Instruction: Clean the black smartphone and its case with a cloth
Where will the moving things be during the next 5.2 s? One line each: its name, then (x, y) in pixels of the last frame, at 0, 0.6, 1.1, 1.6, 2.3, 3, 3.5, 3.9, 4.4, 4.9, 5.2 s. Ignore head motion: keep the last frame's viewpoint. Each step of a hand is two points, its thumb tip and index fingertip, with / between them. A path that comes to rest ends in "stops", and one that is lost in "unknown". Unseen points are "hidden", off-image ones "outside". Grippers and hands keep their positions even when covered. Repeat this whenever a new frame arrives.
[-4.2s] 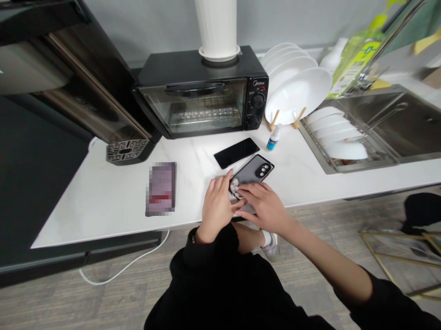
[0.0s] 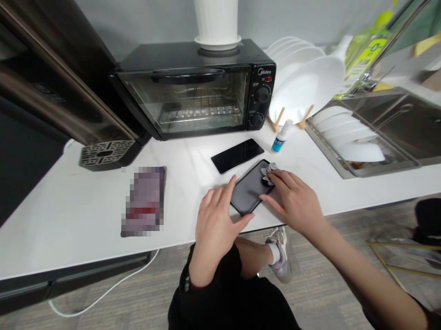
small gray cleaning cloth: (269, 174) (268, 175) (252, 177) (264, 170) (261, 172) (257, 178) (241, 197) (240, 180) (259, 169) (269, 178) (236, 195)
left hand: (248, 212)/(235, 176) (247, 212)/(234, 175) (243, 212)/(234, 175) (247, 211)/(234, 176) (247, 213)/(234, 175) (247, 215)/(234, 176) (245, 215)/(233, 177) (241, 214)/(231, 175) (247, 215)/(235, 177) (247, 214)/(235, 177) (238, 212)/(233, 176)
right hand: (258, 199)/(266, 175) (261, 196)/(264, 179) (235, 214)/(241, 188) (259, 196)/(262, 172) (258, 202)/(259, 176) (257, 207)/(255, 181) (244, 238)/(237, 210) (231, 231)/(234, 195) (247, 206)/(252, 177) (269, 201)/(265, 180) (225, 236)/(229, 203)

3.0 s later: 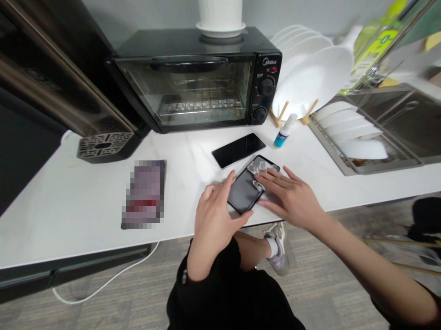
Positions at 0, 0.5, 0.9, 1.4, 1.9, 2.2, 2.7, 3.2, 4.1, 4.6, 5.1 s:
small gray cleaning cloth: (258, 172) (242, 191) (241, 174) (260, 164) (270, 173) (237, 189) (264, 168) (266, 170) (238, 175) (258, 165) (256, 168)
left hand: (248, 209)/(235, 170) (245, 210)/(234, 171) (242, 208)/(232, 169) (247, 209)/(236, 171) (247, 209)/(236, 171) (238, 207)/(234, 170) (246, 209)/(236, 170) (247, 209)/(235, 170) (238, 207)/(231, 169) (241, 209)/(231, 170) (243, 206)/(233, 168)
right hand: (258, 202)/(255, 176) (245, 232)/(237, 204) (232, 225)/(234, 190) (248, 200)/(253, 171) (269, 196)/(266, 175) (226, 230)/(229, 197) (253, 194)/(258, 170) (260, 192)/(259, 174) (230, 225)/(231, 189) (247, 190)/(254, 165) (254, 200)/(251, 179)

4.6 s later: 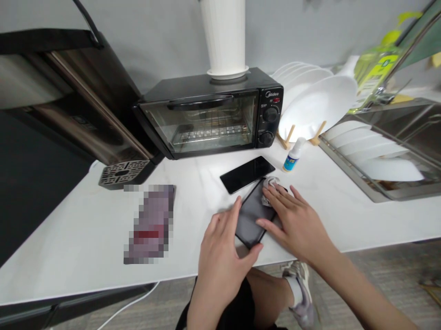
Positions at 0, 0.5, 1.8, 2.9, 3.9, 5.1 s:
small gray cleaning cloth: (270, 190) (267, 193) (254, 201) (270, 189) (267, 191) (251, 223)
right hand: (259, 218)/(265, 188) (267, 232)/(262, 205) (248, 246)/(250, 208) (253, 223)/(261, 195) (245, 238)/(254, 199) (264, 266)/(250, 223)

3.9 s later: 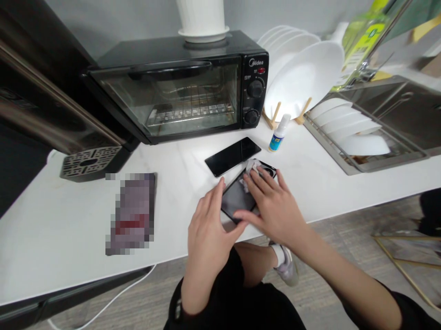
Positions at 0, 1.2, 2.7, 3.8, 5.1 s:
small gray cleaning cloth: (251, 172) (235, 204) (258, 175) (232, 200) (234, 205)
right hand: (230, 219)/(239, 181) (249, 242)/(235, 205) (251, 198)/(256, 173) (231, 243)/(226, 197) (246, 247)/(235, 197)

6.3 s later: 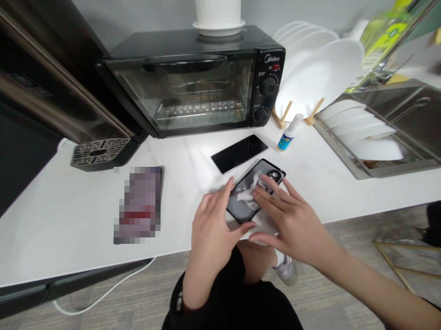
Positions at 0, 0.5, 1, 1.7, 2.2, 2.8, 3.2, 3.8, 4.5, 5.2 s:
black-rimmed translucent phone case: (255, 191) (253, 190) (255, 186) (255, 187) (253, 186) (252, 193) (258, 194) (248, 189) (242, 187) (253, 188)
small gray cleaning cloth: (252, 191) (261, 172) (234, 197) (242, 187) (233, 201) (256, 183) (250, 196) (257, 186) (301, 174) (249, 195)
left hand: (252, 218)/(234, 177) (248, 218)/(234, 176) (244, 217)/(233, 176) (249, 218)/(231, 175) (243, 216)/(233, 177) (251, 220)/(235, 176) (250, 220)/(235, 175) (234, 208)/(218, 169) (226, 199)/(226, 192) (227, 213)/(240, 205)
right hand: (254, 228)/(256, 188) (247, 212)/(253, 178) (236, 249)/(236, 196) (239, 218)/(241, 188) (227, 238)/(229, 204) (245, 223)/(252, 185) (253, 215)/(247, 198) (266, 197)/(263, 196) (317, 159)/(299, 163) (240, 223)/(239, 185)

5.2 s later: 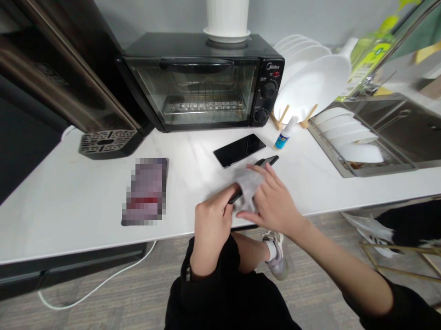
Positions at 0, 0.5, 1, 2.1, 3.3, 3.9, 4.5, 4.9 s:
black-rimmed translucent phone case: (251, 181) (251, 169) (253, 165) (251, 163) (251, 165) (256, 160) (238, 185) (262, 157)
small gray cleaning cloth: (247, 186) (231, 190) (224, 200) (224, 200) (222, 202) (234, 186) (230, 190) (226, 192)
left hand: (226, 203)/(238, 196) (226, 201)/(231, 200) (227, 201)/(230, 200) (227, 198)/(231, 198) (226, 202)/(230, 202) (228, 199)/(230, 200) (230, 193)/(235, 183) (224, 198)/(230, 198)
right hand: (238, 210)/(238, 177) (224, 228)/(227, 182) (220, 234)/(220, 184) (225, 237)/(217, 181) (220, 240)/(213, 187) (227, 218)/(227, 173) (236, 157)/(230, 159) (221, 180)/(223, 179)

